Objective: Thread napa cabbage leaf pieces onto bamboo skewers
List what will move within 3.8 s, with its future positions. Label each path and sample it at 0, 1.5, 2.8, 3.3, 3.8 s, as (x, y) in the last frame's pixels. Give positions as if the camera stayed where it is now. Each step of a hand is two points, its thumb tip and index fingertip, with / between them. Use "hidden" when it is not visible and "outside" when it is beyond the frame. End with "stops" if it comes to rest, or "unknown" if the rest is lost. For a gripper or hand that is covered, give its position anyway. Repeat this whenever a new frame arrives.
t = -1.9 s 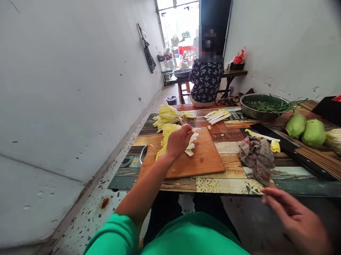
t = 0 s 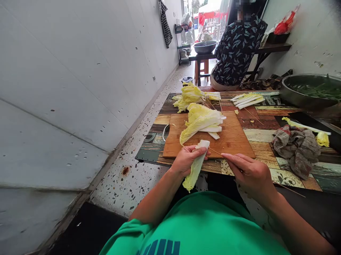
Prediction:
thin bamboo skewer: (218, 153) (240, 165) (238, 158) (219, 157) (220, 156)
narrow napa cabbage leaf piece: (196, 167) (246, 167) hidden hidden hidden
left hand: (210, 148)/(209, 150) (217, 130)/(218, 120) (202, 144)/(200, 147) stops
right hand: (228, 160)/(221, 155) (265, 176)/(257, 170) (256, 174)/(246, 162) (245, 177)/(234, 162) (245, 176)/(233, 161)

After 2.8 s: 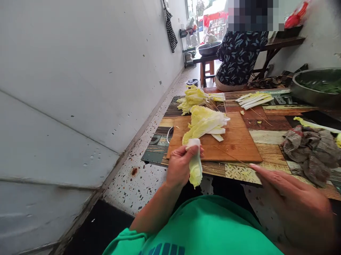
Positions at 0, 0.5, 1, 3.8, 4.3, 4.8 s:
thin bamboo skewer: (240, 161) (220, 160) (221, 159) hidden (236, 152) (233, 152)
pale napa cabbage leaf piece: (195, 164) (193, 168) (192, 167) hidden (229, 165) (227, 165)
broad yellow napa cabbage leaf piece: hidden hidden hidden (213, 117) (205, 153) (203, 157)
left hand: (201, 147)/(200, 149) (197, 148)/(200, 149) (199, 148)/(200, 148) (218, 121)/(218, 119) (216, 133)/(212, 134) (215, 139)/(213, 141)
right hand: (260, 179)/(248, 165) (247, 182)/(235, 166) (247, 180)/(234, 164) unknown

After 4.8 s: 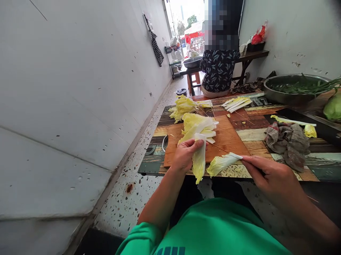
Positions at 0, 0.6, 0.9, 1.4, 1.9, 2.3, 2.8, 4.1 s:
thin bamboo skewer: (224, 151) (223, 150) (224, 151) (222, 151) (227, 152) (234, 152) (237, 155) (231, 150)
narrow napa cabbage leaf piece: (230, 161) (232, 160) (234, 160) (227, 158) (225, 157) (230, 160) (238, 168) (234, 162)
pale napa cabbage leaf piece: (221, 164) (221, 163) (221, 164) (220, 161) (219, 160) (222, 160) (228, 168) (225, 162)
broad yellow napa cabbage leaf piece: (199, 159) (197, 157) (199, 161) (204, 165) (209, 167) (211, 165) (222, 165) (218, 162)
left hand: (206, 140)/(205, 143) (206, 141)/(205, 143) (210, 146)/(208, 147) (218, 149)/(210, 157) (226, 153)/(221, 157) (184, 148)/(184, 149) (190, 140)/(189, 137) (202, 134)/(204, 134)
right hand: (244, 162)/(237, 158) (246, 161)/(238, 157) (246, 159)/(238, 159) (238, 157)/(231, 157) (232, 157)/(225, 158) (244, 160)/(233, 164) (249, 173)/(245, 171) (243, 164)/(237, 164)

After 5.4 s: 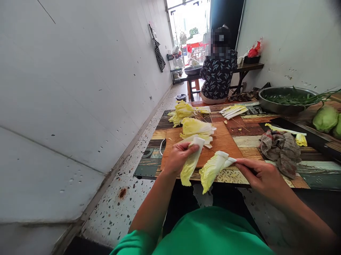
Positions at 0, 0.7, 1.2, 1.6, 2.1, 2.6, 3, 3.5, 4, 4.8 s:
thin bamboo skewer: (221, 154) (221, 156) (218, 159) (216, 159) (217, 159) (273, 141) (243, 169) (242, 169) (239, 169) (260, 153)
narrow napa cabbage leaf piece: (226, 164) (228, 164) (226, 170) (221, 168) (221, 166) (235, 159) (243, 155) (241, 155) (242, 154) hidden
pale napa cabbage leaf piece: (218, 167) (220, 169) (219, 173) (215, 171) (214, 168) (249, 140) (240, 153) (239, 153) (239, 152) (238, 150)
broad yellow napa cabbage leaf piece: (212, 170) (212, 174) (210, 179) (206, 177) (206, 173) (243, 137) (236, 151) (235, 150) (235, 150) (232, 147)
long napa cabbage leaf piece: (191, 162) (193, 167) (192, 167) (192, 172) (194, 169) (239, 128) (228, 145) (226, 145) (227, 145) (227, 141)
left hand: (200, 147)/(201, 147) (205, 151)/(205, 154) (205, 151)/(207, 159) (210, 154)/(195, 167) (210, 154)/(206, 162) (202, 149)/(200, 136) (236, 183)/(233, 160) (234, 178)/(231, 159) (236, 176)/(236, 159) (192, 140)/(192, 139)
right hand: (236, 165)/(229, 164) (235, 166)/(229, 169) (233, 170)/(226, 172) (228, 167)/(222, 171) (226, 167)/(221, 169) (279, 154)/(276, 145) (245, 170)/(240, 167) (251, 175)/(241, 168) (244, 170)/(238, 169) (265, 163)/(258, 153)

